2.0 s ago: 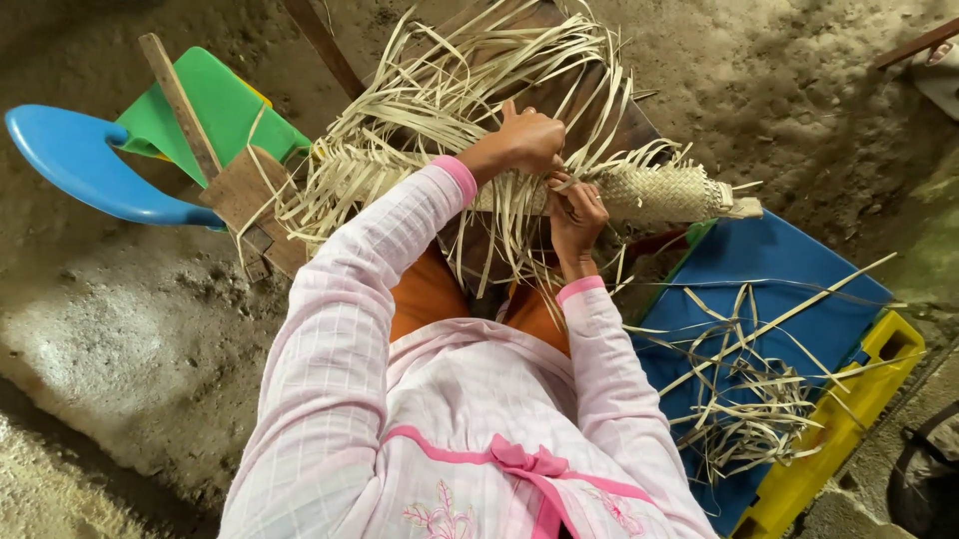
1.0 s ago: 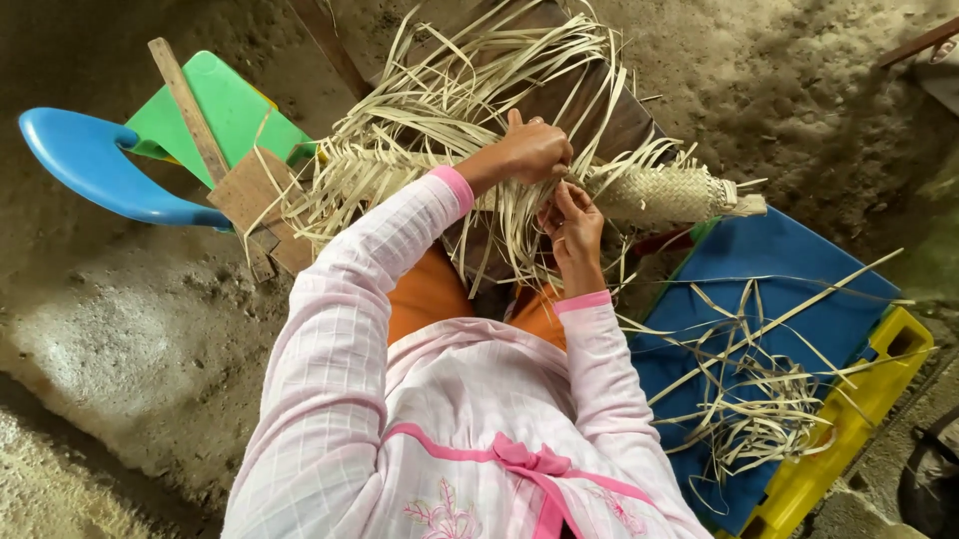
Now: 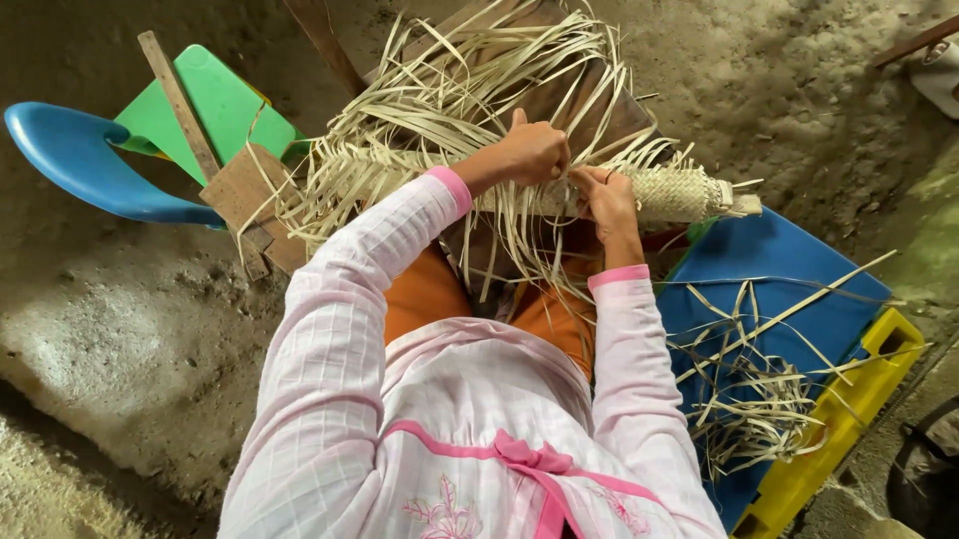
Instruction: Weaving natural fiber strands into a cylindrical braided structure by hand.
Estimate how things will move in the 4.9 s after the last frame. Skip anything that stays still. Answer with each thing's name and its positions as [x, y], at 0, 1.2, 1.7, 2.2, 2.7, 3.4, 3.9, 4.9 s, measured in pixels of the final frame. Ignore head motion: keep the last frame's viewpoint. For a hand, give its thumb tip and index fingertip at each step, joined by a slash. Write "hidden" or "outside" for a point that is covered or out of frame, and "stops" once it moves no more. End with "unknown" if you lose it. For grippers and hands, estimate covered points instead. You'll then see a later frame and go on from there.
left hand: [556, 171]/[556, 179] [558, 170]/[551, 178] [557, 168]/[558, 175] [559, 171]/[559, 182] [559, 175]/[555, 179] [557, 176]/[555, 184] [562, 177]/[553, 183] [588, 173]/[557, 180]
right hand: [572, 171]/[575, 172] [591, 190]/[600, 185] [556, 196]/[557, 198] [563, 189]/[558, 196] [632, 152]/[633, 159] [584, 178]/[585, 181] [594, 189]/[603, 182] [636, 151]/[633, 158]

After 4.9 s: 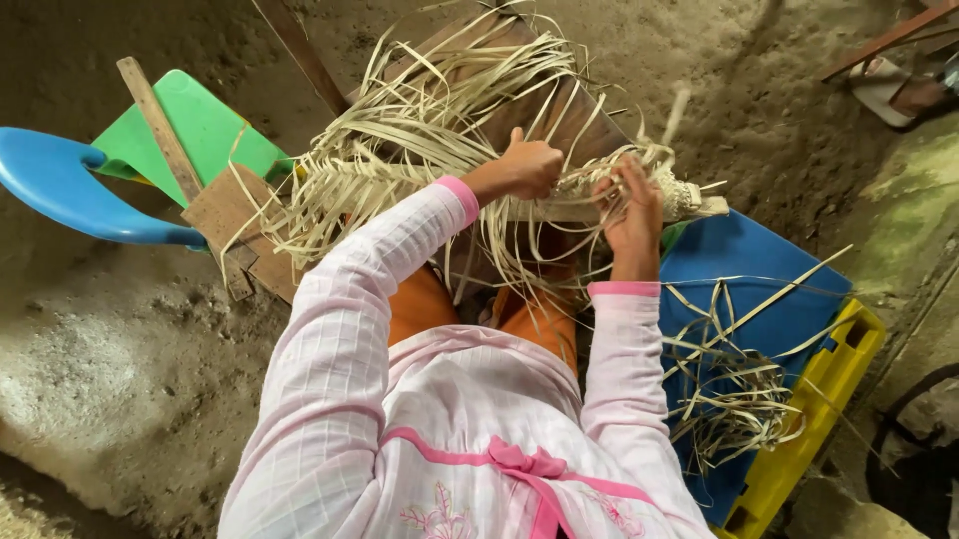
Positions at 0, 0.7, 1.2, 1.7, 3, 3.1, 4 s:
left hand: [573, 181]/[543, 189] [548, 186]/[541, 191] [547, 181]/[538, 192] [555, 192]/[544, 194] [549, 201]/[543, 198] [549, 203]/[542, 198] [547, 190]/[545, 192]
right hand: [618, 158]/[616, 165] [568, 177]/[575, 184] [564, 200]/[567, 195] [550, 206]/[554, 203] [596, 181]/[593, 187] [614, 178]/[612, 186] [571, 206]/[577, 205]

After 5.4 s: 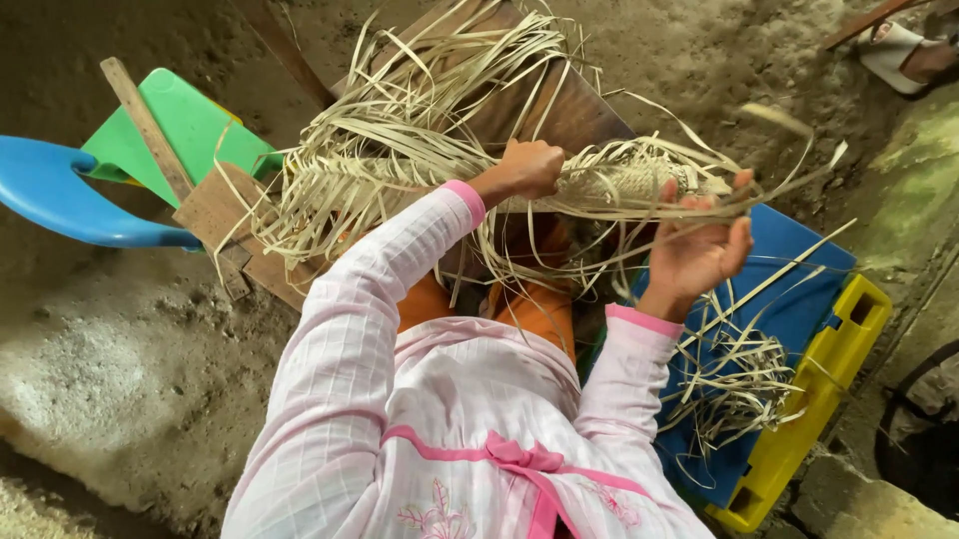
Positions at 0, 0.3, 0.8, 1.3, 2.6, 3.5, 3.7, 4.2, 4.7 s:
single long palm-fiber strip: hidden hidden hidden hidden [723, 115] [686, 142] [659, 130] [609, 172] [562, 212]
left hand: [551, 188]/[549, 179] [542, 181]/[547, 186] [548, 175]/[548, 176] [544, 175]/[546, 177] [714, 37]/[706, 42] [668, 214]/[728, 195] [691, 200]/[679, 195] [626, 46]/[640, 9] [554, 177]/[577, 159]
right hand: [746, 221]/[750, 180] [855, 313]/[915, 292] [816, 313]/[809, 259] [534, 351]/[535, 343] [533, 224]/[550, 206] [727, 236]/[702, 232] [753, 248]/[734, 242] [645, 210]/[646, 196] [581, 208]/[576, 197]

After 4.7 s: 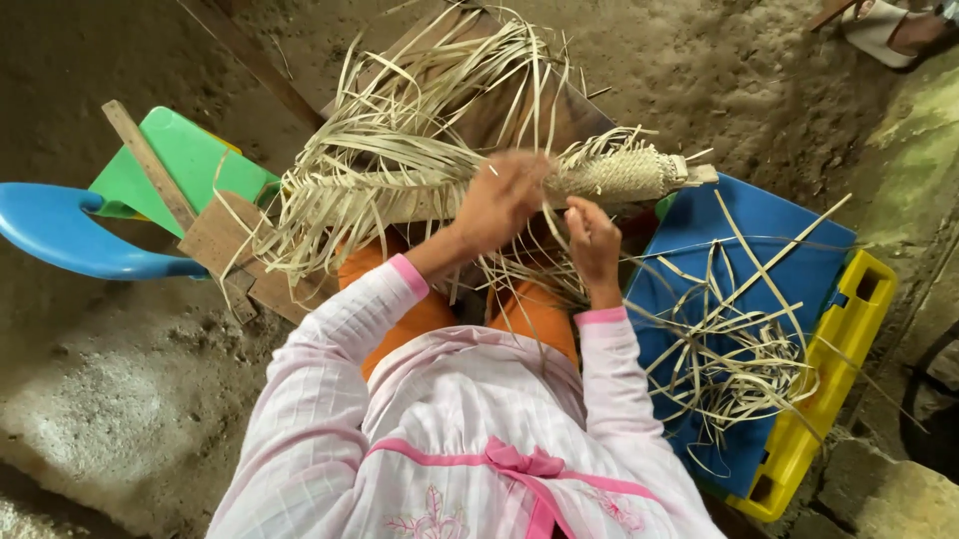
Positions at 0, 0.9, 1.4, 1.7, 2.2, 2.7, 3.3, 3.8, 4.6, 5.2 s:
single long palm-fiber strip: [550, 219] hidden hidden hidden hidden hidden [499, 34] [260, 138] [413, 197] hidden
left hand: [537, 184]/[556, 165] [562, 172]/[538, 162] [563, 168]/[553, 168] [565, 171]/[549, 168] [561, 155]/[554, 151] [574, 131]/[567, 87] [502, 5]/[497, 5] [201, 111]/[178, 42] [345, 108]/[343, 54] [547, 182]/[542, 178]
right hand: [570, 213]/[564, 202] [558, 172]/[552, 171] [549, 172]/[548, 178] [546, 177]/[553, 184] [550, 178]/[556, 182] [608, 152]/[598, 143] [558, 256]/[551, 256] [596, 183]/[597, 167] [557, 196]/[556, 187] [544, 192]/[550, 177]

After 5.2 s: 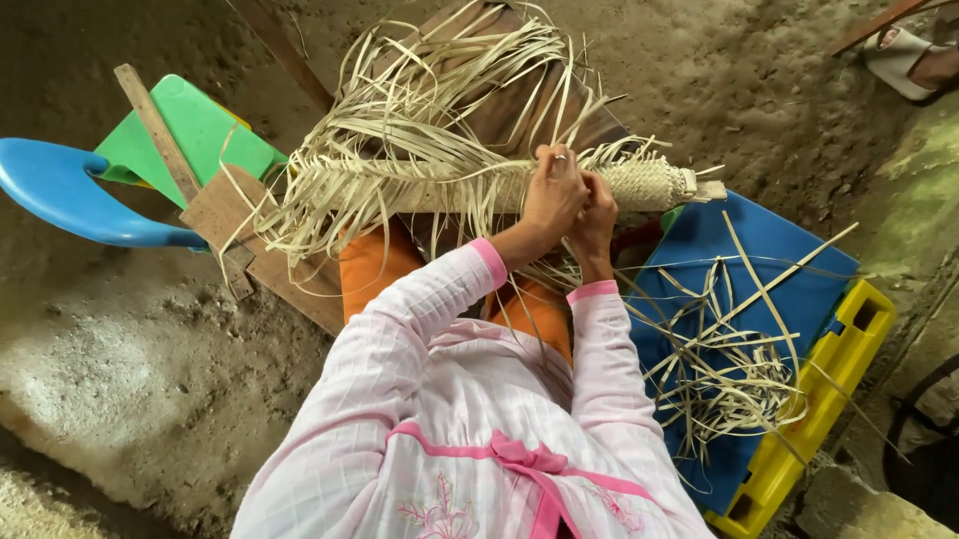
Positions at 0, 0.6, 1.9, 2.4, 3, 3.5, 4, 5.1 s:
left hand: [566, 179]/[561, 174] [562, 187]/[555, 179] [500, 111]/[496, 117] [546, 172]/[536, 163] [530, 160]/[529, 162] [529, 169]/[529, 174] [537, 175]/[534, 174] [529, 178]/[528, 180]
right hand: [562, 188]/[570, 174] [549, 190]/[557, 184] [577, 194]/[582, 183] [572, 183]/[571, 180] [542, 163]/[549, 161] [527, 189]/[524, 183] [546, 183]/[541, 183] [610, 135]/[600, 142]

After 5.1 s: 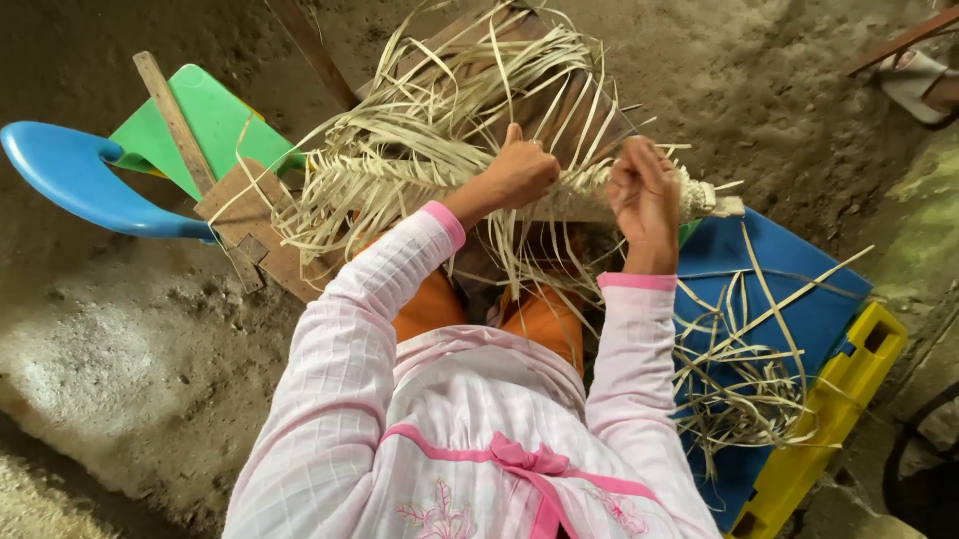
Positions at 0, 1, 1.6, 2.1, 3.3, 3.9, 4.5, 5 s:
right hand: [630, 141]/[620, 147] [552, 200]/[553, 197] [585, 184]/[582, 179] [555, 194]/[551, 203] [597, 167]/[594, 164] [580, 182]/[581, 183] [587, 194]/[589, 187] [553, 207]/[549, 209]

